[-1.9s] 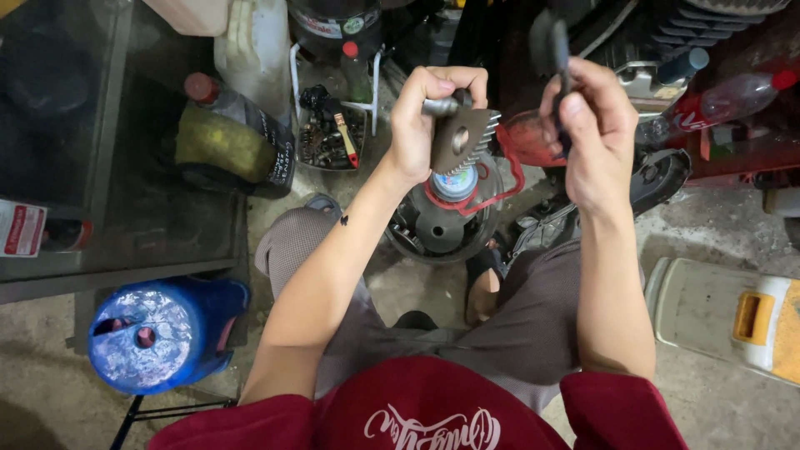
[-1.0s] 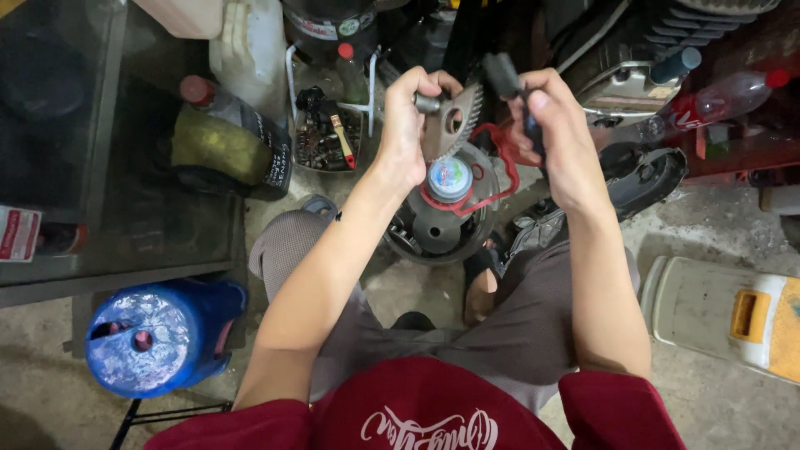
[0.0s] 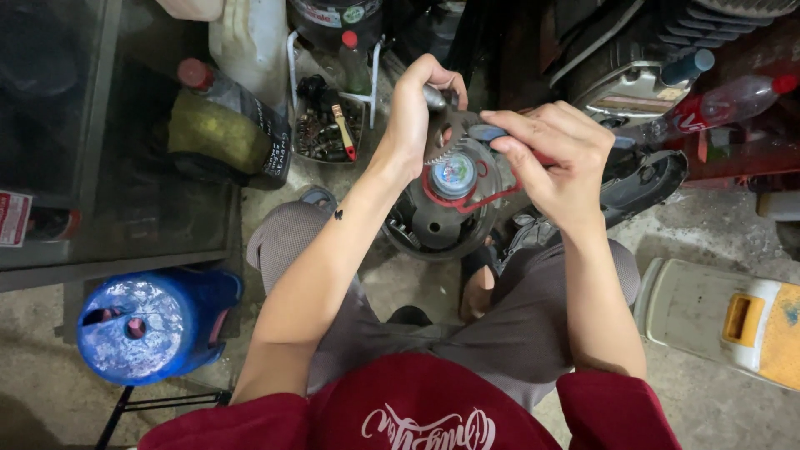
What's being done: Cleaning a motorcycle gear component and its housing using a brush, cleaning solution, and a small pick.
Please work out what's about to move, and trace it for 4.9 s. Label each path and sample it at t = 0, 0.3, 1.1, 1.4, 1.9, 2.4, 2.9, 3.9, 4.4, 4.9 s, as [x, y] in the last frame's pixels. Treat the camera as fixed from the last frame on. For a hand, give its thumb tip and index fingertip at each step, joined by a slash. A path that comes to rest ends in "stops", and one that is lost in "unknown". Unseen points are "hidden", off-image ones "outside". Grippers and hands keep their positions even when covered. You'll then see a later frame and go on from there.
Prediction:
metal sector gear with shaft: [448, 127] [438, 122] [440, 122] [438, 119] [450, 128] [442, 123] [458, 119] [466, 100] [467, 90] [472, 94]
blue and black toothbrush: [545, 138] [579, 122] [543, 148] [548, 142] [546, 142] [556, 144] [536, 148] [534, 134] [521, 141] [520, 151]
left hand: [447, 72]/[455, 112] [439, 67]/[450, 110] [429, 62]/[445, 109] [423, 64]/[442, 104] [448, 79]/[458, 116] [451, 76]/[460, 113] [447, 79]/[464, 97] [470, 60]/[466, 84] [469, 70]/[473, 71] [471, 66]/[472, 85]
right hand: [493, 138]/[490, 116] [523, 116]/[520, 101] [497, 135]/[488, 121] [500, 115]/[496, 107] [497, 139]/[494, 118] [510, 148]/[508, 122] [483, 159]/[462, 150] [492, 112]/[496, 91] [469, 130]/[462, 116] [481, 133]/[463, 123]

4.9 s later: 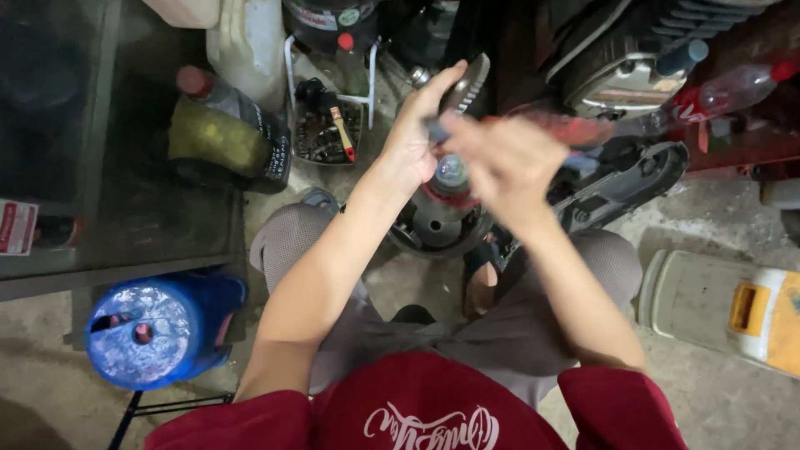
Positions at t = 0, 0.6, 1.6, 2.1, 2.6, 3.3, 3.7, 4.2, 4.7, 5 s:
metal sector gear with shaft: [464, 91] [459, 83] [446, 93] [450, 87] [446, 92] [440, 87] [414, 68] [428, 73] [439, 90] [443, 95]
blue and black toothbrush: [512, 146] [522, 135] [516, 144] [503, 154] [523, 134] [487, 158] [532, 140] [553, 114] [503, 158] [519, 134]
left hand: [462, 64]/[464, 83] [457, 65]/[461, 83] [446, 64]/[447, 88] [445, 65]/[444, 89] [447, 69]/[451, 85] [439, 67]/[426, 95] [416, 43]/[409, 77] [425, 48]/[426, 78] [430, 36]/[436, 71] [448, 63]/[446, 73]
right hand: [474, 130]/[455, 121] [472, 115]/[469, 97] [473, 124]/[452, 112] [450, 138]/[443, 121] [470, 114]/[473, 94] [431, 142]/[429, 125] [473, 119]/[473, 101] [508, 89]/[503, 71] [443, 147]/[439, 129] [464, 112]/[467, 92]

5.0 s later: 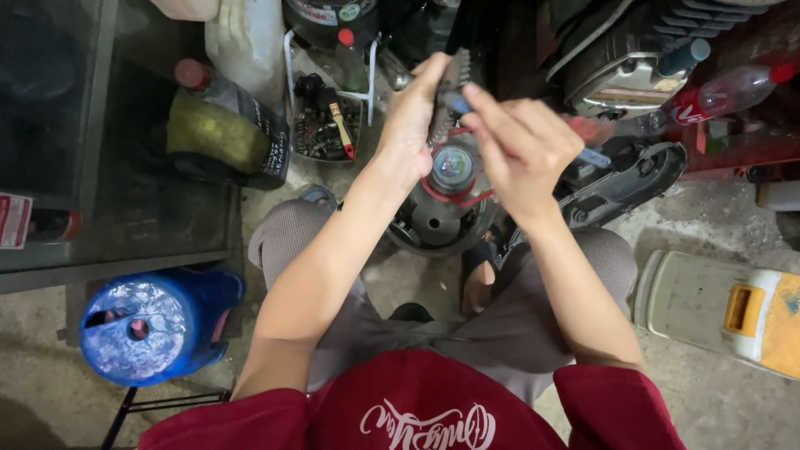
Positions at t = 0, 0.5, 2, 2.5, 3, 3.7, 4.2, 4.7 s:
metal sector gear with shaft: [448, 91] [454, 88] [457, 95] [455, 87] [465, 107] [469, 124] stops
blue and black toothbrush: [525, 131] [508, 143] [522, 151] [540, 139] [581, 106] [608, 51] [591, 72] [550, 81]
left hand: [453, 59]/[452, 69] [460, 64]/[448, 78] [447, 44]/[430, 95] [460, 54]/[439, 90] [478, 89]/[448, 105] [497, 120]/[462, 93] [493, 122]/[453, 89] [485, 113]/[458, 95]
right hand: [470, 108]/[473, 88] [455, 134]/[454, 113] [471, 123]/[466, 107] [477, 107]/[473, 91] [506, 98]/[506, 74] [515, 74]/[509, 59] [496, 96]/[503, 79] [478, 106]/[486, 91]

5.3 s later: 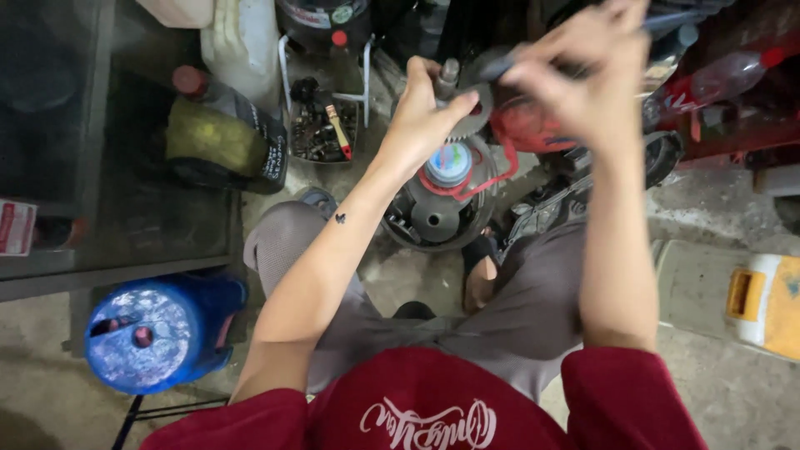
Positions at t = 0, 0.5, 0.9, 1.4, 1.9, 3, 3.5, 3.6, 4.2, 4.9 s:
metal sector gear with shaft: [464, 105] [455, 80] [455, 73] [461, 72] [455, 66] [468, 80] [463, 76] [471, 80] [454, 84] [470, 113]
blue and black toothbrush: [581, 42] [586, 57] [573, 67] [550, 80] [595, 48] [599, 49] [562, 64] [584, 41] [570, 65] [556, 49]
left hand: [472, 97]/[446, 85] [447, 90]/[444, 51] [468, 71]/[456, 57] [453, 75]/[455, 59] [463, 67]/[452, 57] [454, 83]/[461, 63] [465, 90]/[471, 72] [477, 88]/[473, 79] [470, 74]/[442, 81] [474, 97]/[477, 73]
right hand: [492, 76]/[504, 71] [515, 86]/[522, 74] [509, 100]/[519, 89] [484, 109]/[495, 100] [523, 78]/[539, 77] [526, 69]/[538, 70] [492, 87]/[506, 84] [516, 56]/[528, 59] [500, 88]/[509, 81] [482, 67]/[494, 69]

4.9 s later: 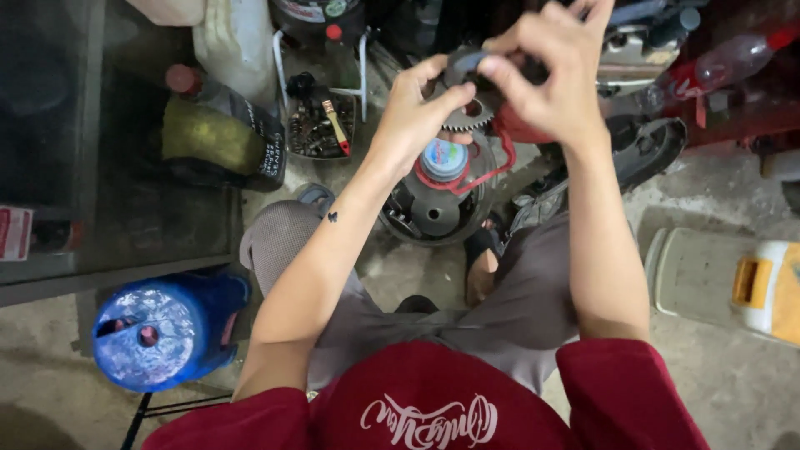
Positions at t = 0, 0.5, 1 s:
blue and black toothbrush: [552, 37] [620, 12] [557, 49]
right hand: [476, 58]/[489, 60] [529, 23]/[542, 32] [475, 64]/[491, 67]

